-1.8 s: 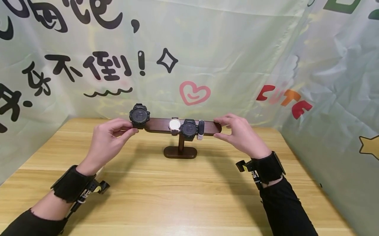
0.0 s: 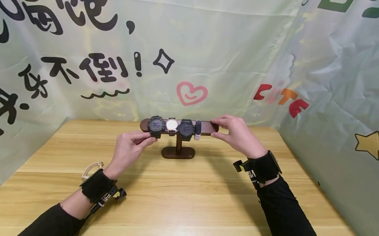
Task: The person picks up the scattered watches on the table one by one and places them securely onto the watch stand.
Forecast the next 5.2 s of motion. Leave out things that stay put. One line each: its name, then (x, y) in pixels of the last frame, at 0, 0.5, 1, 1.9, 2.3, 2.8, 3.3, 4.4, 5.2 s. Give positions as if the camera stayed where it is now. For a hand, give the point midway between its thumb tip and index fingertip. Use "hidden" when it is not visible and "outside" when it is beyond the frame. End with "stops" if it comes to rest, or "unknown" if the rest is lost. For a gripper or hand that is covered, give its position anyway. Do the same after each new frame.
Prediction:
white watch with cream strap: (92, 170) (92, 170) (92, 170) (92, 170) (92, 170) (92, 170) (98, 169) (99, 170) (111, 171)
left hand: (158, 138) (157, 141) (157, 141) (149, 141) (133, 149) (112, 166) (104, 175) (104, 176) (123, 171)
right hand: (215, 129) (215, 129) (215, 129) (215, 129) (215, 129) (209, 133) (200, 149) (189, 165) (186, 169)

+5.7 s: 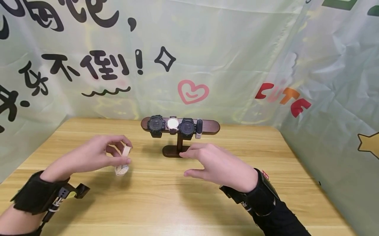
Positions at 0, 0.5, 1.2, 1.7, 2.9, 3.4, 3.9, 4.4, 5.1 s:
white watch with cream strap: (123, 165) (136, 160) (164, 161) (166, 161) (170, 154) (171, 154) (181, 146) (203, 130) (228, 120)
left hand: (133, 157) (144, 149) (173, 149) (175, 150) (175, 150) (176, 150) (171, 150) (146, 129) (145, 125)
right hand: (185, 168) (176, 160) (165, 156) (166, 156) (169, 154) (170, 154) (180, 148) (202, 133) (228, 121)

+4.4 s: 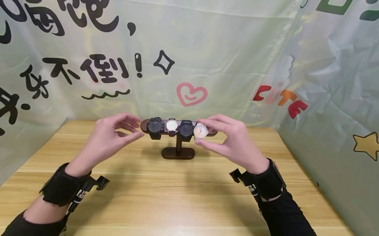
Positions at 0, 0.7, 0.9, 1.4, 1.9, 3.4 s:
white watch with cream strap: (201, 131) (226, 121) (227, 122) (223, 125) (217, 127) (206, 128)
right hand: (200, 134) (226, 122) (228, 123) (224, 126) (219, 128) (207, 129)

